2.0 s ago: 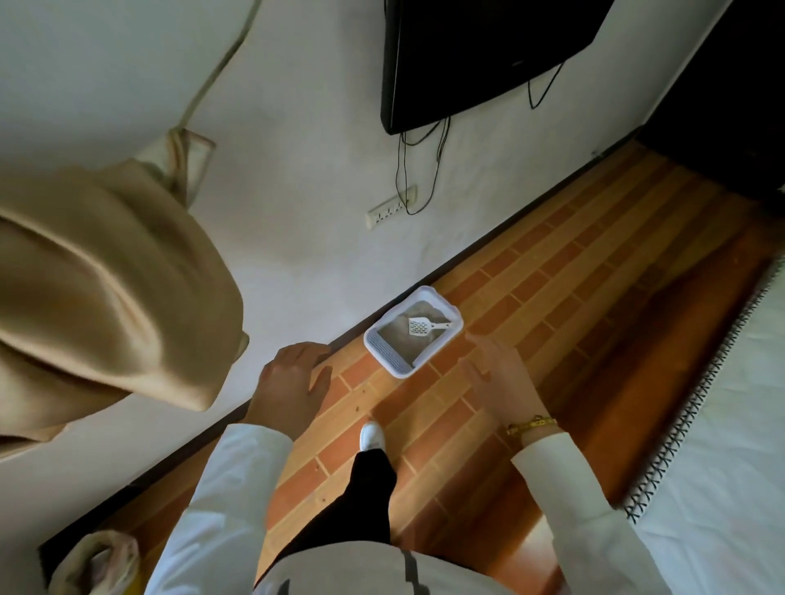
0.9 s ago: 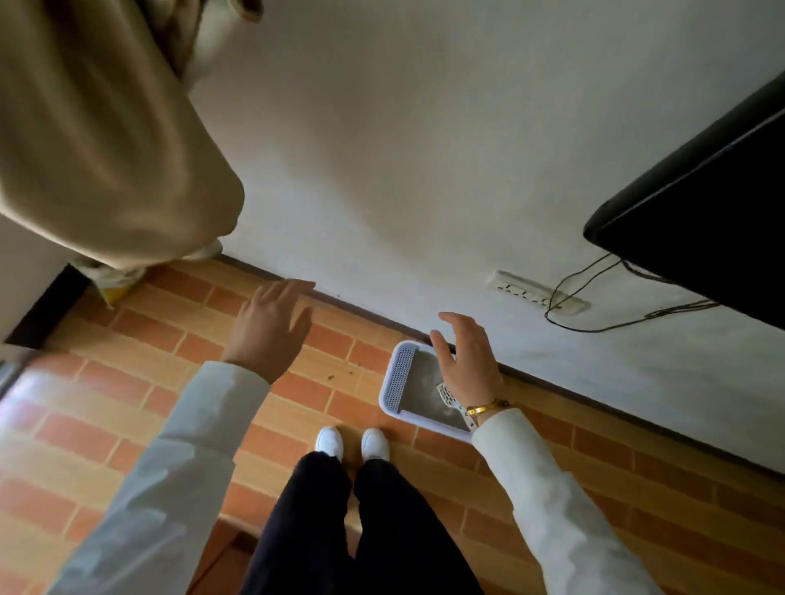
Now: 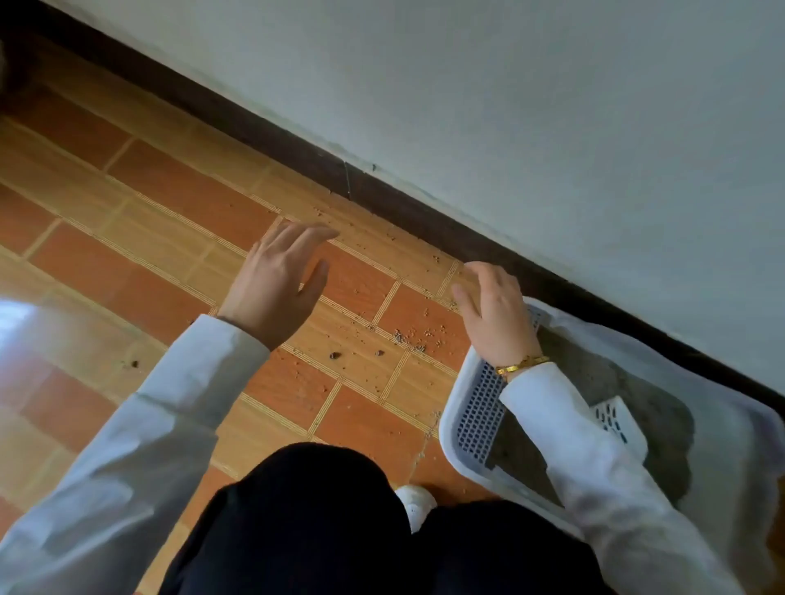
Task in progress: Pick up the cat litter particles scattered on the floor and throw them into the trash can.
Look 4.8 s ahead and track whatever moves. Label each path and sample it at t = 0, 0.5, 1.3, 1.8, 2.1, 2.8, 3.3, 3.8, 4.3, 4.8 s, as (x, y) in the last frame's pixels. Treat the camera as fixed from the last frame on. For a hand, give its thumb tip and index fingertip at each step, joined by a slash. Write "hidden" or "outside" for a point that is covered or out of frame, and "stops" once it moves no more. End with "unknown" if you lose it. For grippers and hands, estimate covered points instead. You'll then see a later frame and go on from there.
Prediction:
handful of gray cat litter particles: (408, 340) (408, 340) (365, 347) (338, 352) (337, 352) (339, 341) (331, 342) (334, 347) (341, 353) (328, 346)
left hand: (324, 257)/(333, 233) (340, 300)/(348, 278) (309, 325)/(332, 313) (330, 339)/(352, 326) (332, 341)/(353, 327) (334, 332)/(355, 321) (327, 333)/(348, 321) (330, 341)/(350, 328) (335, 343)/(358, 334) (324, 339)/(344, 327)
right hand: (455, 285)/(467, 264) (399, 322)/(428, 315) (400, 334)/(395, 338) (405, 341)/(423, 337) (418, 347)/(430, 348) (388, 311)/(402, 310) (379, 318)/(378, 317) (410, 332)/(435, 334) (376, 337)/(376, 337) (400, 328)/(402, 331)

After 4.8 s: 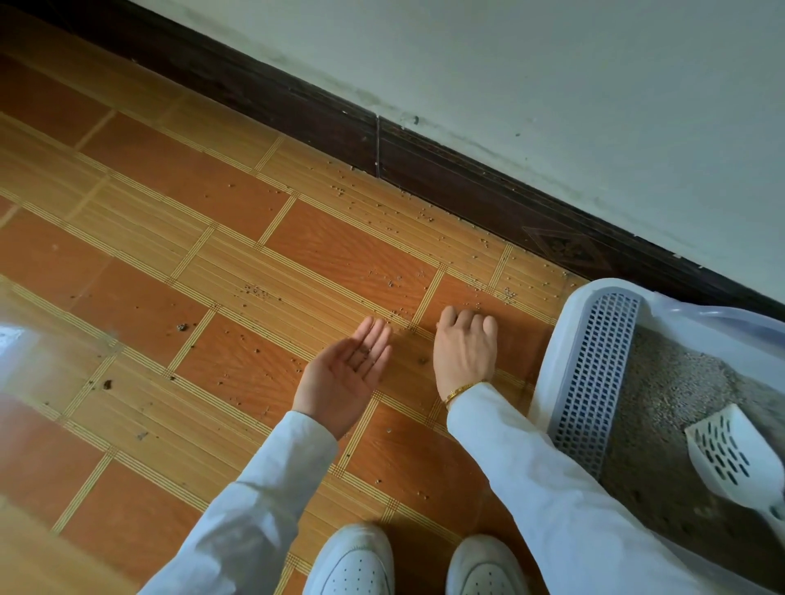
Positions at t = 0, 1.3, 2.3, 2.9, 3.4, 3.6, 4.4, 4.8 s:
handful of gray cat litter particles: (364, 352) (366, 372) (356, 364) (353, 360) (333, 352) (340, 354) (322, 340) (319, 337)
left hand: (359, 343)/(383, 328) (367, 352)/(393, 340) (353, 349)/(380, 334) (349, 343)/(376, 328) (329, 337)/(355, 320) (333, 337)/(360, 322) (312, 327)/(340, 311) (317, 323)/(341, 306)
right hand: (449, 328)/(452, 331) (393, 355)/(392, 349) (434, 346)/(444, 348) (381, 323)/(391, 322) (415, 319)/(410, 322) (360, 325)/(360, 324) (337, 307)/(340, 312) (426, 284)/(434, 285)

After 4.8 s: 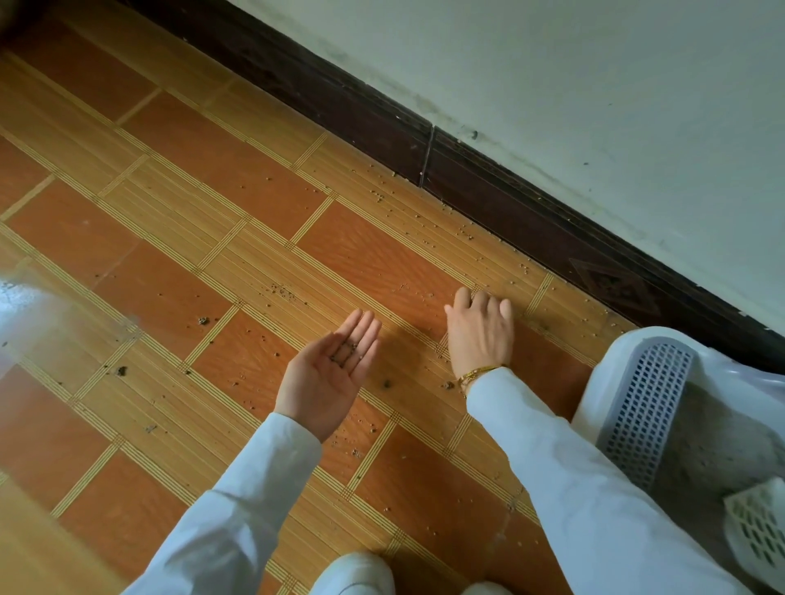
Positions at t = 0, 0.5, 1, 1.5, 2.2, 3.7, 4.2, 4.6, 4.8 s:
handful of gray cat litter particles: (345, 352) (370, 350) (371, 348) (378, 360) (383, 373) (354, 377) (373, 392) (348, 379) (347, 383)
left hand: (344, 337)/(370, 321) (365, 334)/(393, 321) (369, 333)/(396, 319) (381, 334)/(409, 325) (383, 357)/(411, 343) (355, 364)/(381, 344) (373, 373)/(402, 358) (349, 365)/(374, 344) (347, 366)/(373, 346)
right hand: (459, 306)/(467, 308) (402, 311)/(410, 319) (513, 274)/(525, 277) (391, 334)/(401, 334) (501, 363)/(503, 352) (463, 385)/(484, 382) (394, 390)/(403, 370) (448, 388)/(456, 374) (412, 381)/(423, 373)

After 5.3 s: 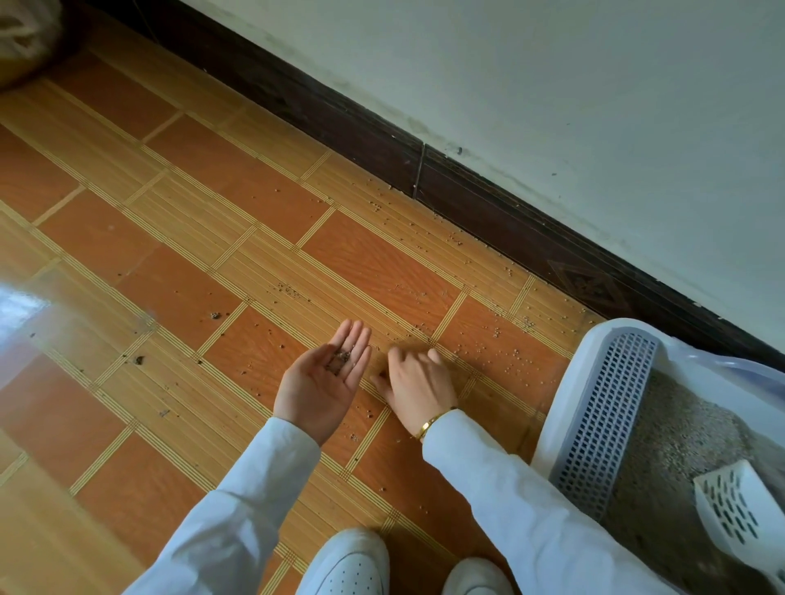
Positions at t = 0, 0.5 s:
handful of gray cat litter particles: (339, 359) (350, 326)
small dark cat litter clump: (381, 374) (419, 301)
left hand: (339, 346)/(361, 326) (344, 312)/(369, 289)
right hand: (376, 372)/(394, 356) (418, 304)/(408, 293)

